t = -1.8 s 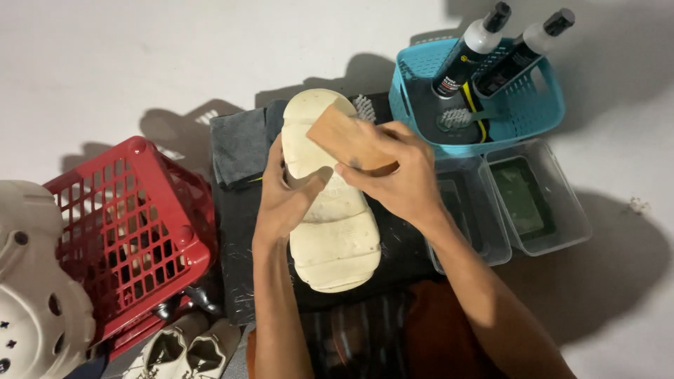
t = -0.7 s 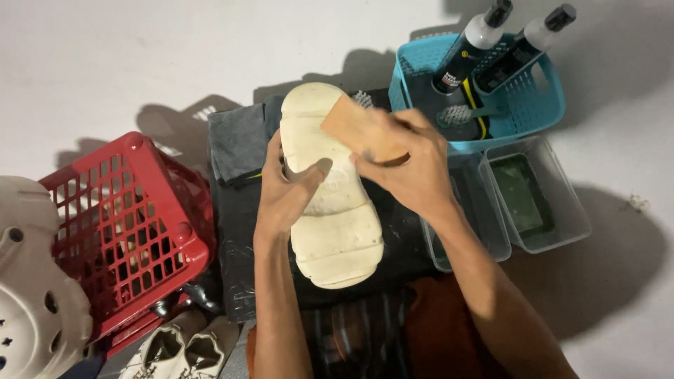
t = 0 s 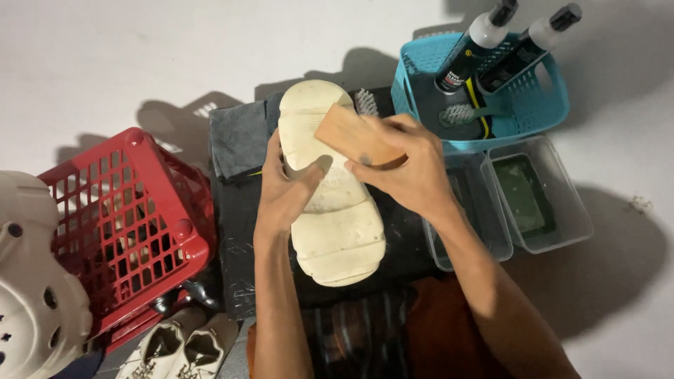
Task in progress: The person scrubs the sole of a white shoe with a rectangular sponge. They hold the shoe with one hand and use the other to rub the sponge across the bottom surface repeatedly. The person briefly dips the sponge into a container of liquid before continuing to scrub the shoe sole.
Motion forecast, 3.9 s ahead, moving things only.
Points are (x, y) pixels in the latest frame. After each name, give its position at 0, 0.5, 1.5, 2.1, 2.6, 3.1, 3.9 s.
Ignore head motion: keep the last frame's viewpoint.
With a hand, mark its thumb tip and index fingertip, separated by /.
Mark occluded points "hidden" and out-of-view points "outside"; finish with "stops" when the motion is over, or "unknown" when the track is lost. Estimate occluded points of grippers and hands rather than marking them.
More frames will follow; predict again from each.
rectangular tan wooden scrub brush: (359, 138) (365, 132) (369, 135) (380, 116) (372, 116) (363, 118) (353, 121)
right hand: (350, 165)/(363, 122) (355, 164)/(368, 115) (363, 165)/(368, 117) (369, 139)/(381, 92) (360, 139)/(369, 97) (354, 142)/(359, 96) (346, 143)/(352, 94)

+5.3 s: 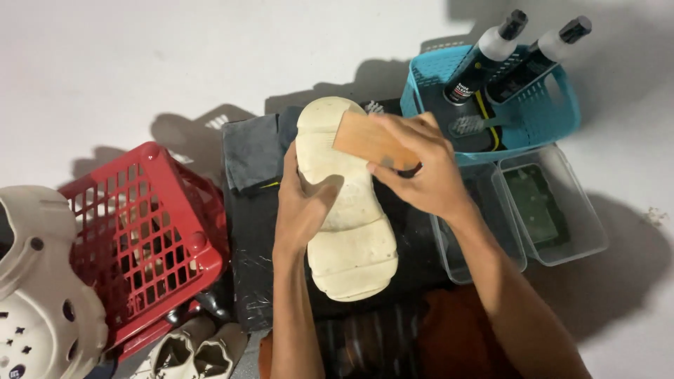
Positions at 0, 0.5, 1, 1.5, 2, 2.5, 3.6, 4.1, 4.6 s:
rectangular tan wooden scrub brush: (378, 141) (379, 137) (380, 143) (372, 151) (373, 139) (369, 144) (367, 129) (372, 129) (373, 132)
left hand: (342, 185)/(307, 134) (331, 191)/(313, 137) (328, 187)/(322, 145) (333, 193)/(292, 149) (333, 195)/(292, 154) (336, 191)/(306, 150) (336, 193)/(305, 147) (335, 192)/(303, 151) (331, 190)/(297, 152)
right hand: (368, 168)/(371, 117) (367, 163)/(376, 116) (371, 166)/(376, 119) (364, 179)/(370, 132) (364, 165)/(367, 131) (363, 170)/(364, 126) (366, 152)/(361, 131) (370, 149)/(365, 130) (368, 160)/(367, 132)

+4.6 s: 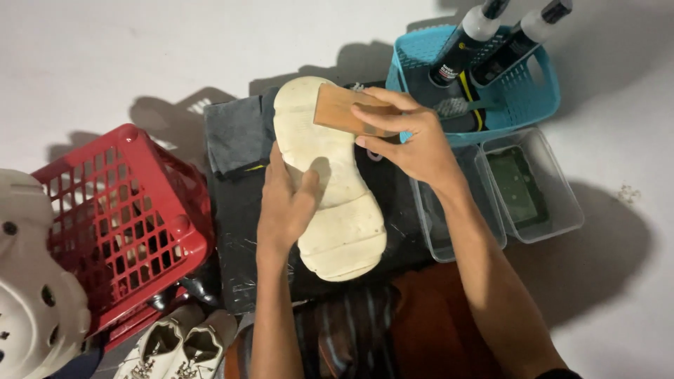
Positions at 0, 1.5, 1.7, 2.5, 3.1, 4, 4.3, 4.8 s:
rectangular tan wooden scrub brush: (358, 112) (361, 131) (357, 135) (372, 131) (351, 129) (366, 135) (356, 130) (348, 150)
left hand: (317, 172)/(282, 135) (321, 175)/(289, 138) (319, 173)/(289, 139) (316, 169)/(288, 136) (325, 168)/(288, 129) stops
right hand: (354, 141)/(353, 111) (347, 161)/(362, 114) (347, 161)/(360, 104) (362, 150)/(366, 106) (345, 154)/(348, 112) (364, 156)/(363, 119) (352, 157)/(357, 121) (341, 171)/(343, 128)

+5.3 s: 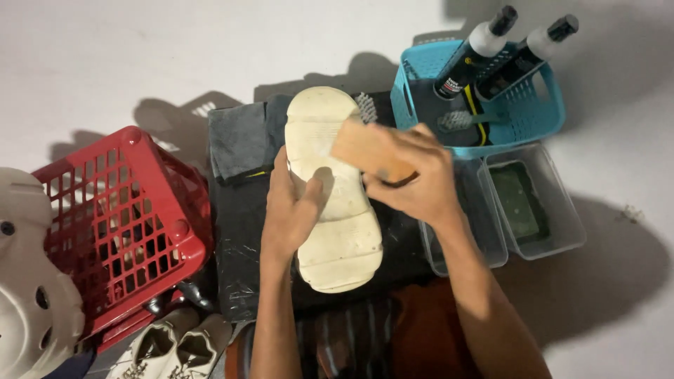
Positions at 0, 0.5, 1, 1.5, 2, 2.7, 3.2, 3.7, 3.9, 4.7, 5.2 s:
rectangular tan wooden scrub brush: (374, 152) (368, 137) (373, 137) (363, 144) (364, 145) (362, 144) (362, 143) (365, 137) (353, 152) (353, 141) (370, 123)
left hand: (324, 177)/(297, 137) (324, 177)/(295, 137) (324, 178)/(295, 138) (323, 177)/(293, 138) (329, 179)/(299, 138) (325, 180)/(295, 143) (322, 179)/(292, 139) (320, 179)/(290, 142) (320, 177)/(290, 142) (325, 184)/(299, 157) (333, 180)/(301, 151)
right hand: (362, 177)/(370, 131) (361, 160)/(373, 117) (366, 163)/(376, 114) (356, 171)/(367, 124) (355, 167)/(370, 123) (349, 174)/(363, 132) (347, 168)/(370, 122) (351, 168)/(373, 120) (346, 184)/(361, 137) (353, 169)/(364, 129) (362, 151)/(385, 110)

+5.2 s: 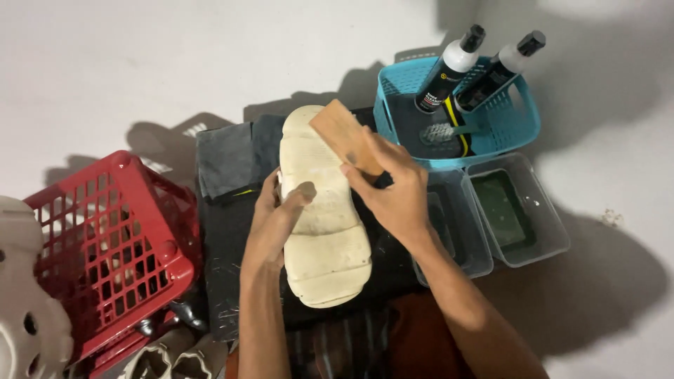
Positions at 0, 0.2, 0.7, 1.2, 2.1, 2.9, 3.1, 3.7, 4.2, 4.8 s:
rectangular tan wooden scrub brush: (348, 140) (336, 147) (336, 151) (333, 152) (326, 159) (330, 154) (324, 158) (336, 137) (338, 149) (342, 139)
left hand: (315, 196)/(288, 168) (315, 190)/(287, 172) (318, 188)/(289, 172) (316, 184)/(287, 174) (309, 187)/(284, 175) (312, 187)/(290, 163) (309, 189)/(291, 162) (314, 195)/(290, 155) (299, 202)/(290, 146) (303, 201)/(276, 144)
right hand: (342, 167)/(360, 128) (332, 174)/(348, 129) (332, 182)/(347, 134) (328, 186)/(343, 137) (326, 188)/(335, 145) (327, 182)/(337, 143) (324, 182)/(332, 138) (330, 167)/(342, 133) (336, 173)/(344, 137) (339, 166)/(350, 126)

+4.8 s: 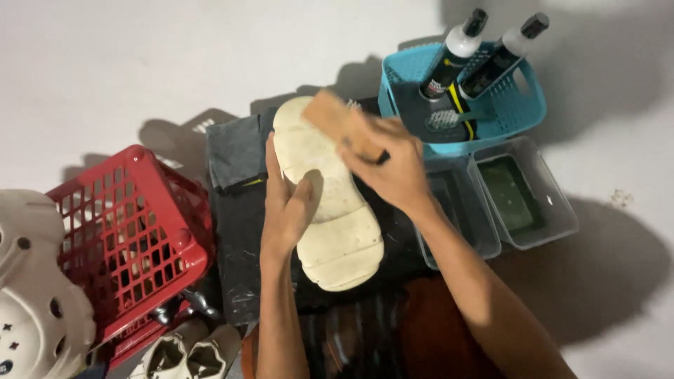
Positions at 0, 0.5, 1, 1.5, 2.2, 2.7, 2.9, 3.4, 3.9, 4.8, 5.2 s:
rectangular tan wooden scrub brush: (343, 126) (326, 123) (320, 116) (316, 119) (310, 154) (332, 119) (337, 111) (326, 127) (346, 100) (321, 121) (324, 99)
left hand: (306, 190)/(278, 133) (308, 189)/(283, 134) (310, 187)/(283, 132) (317, 178)/(282, 123) (311, 182)/(261, 156) (311, 185)/(269, 159) (320, 176)/(289, 150) (304, 183)/(306, 154) (311, 189)/(299, 134) (325, 175)/(291, 140) (318, 174)/(288, 143)
right hand: (341, 153)/(351, 113) (338, 157)/(340, 120) (338, 141)/(335, 104) (334, 153)/(330, 116) (328, 183)/(320, 136) (341, 155)/(352, 108) (348, 146)/(359, 103) (337, 160)/(345, 114) (350, 131)/(368, 93) (329, 150)/(342, 102) (327, 134)/(346, 91)

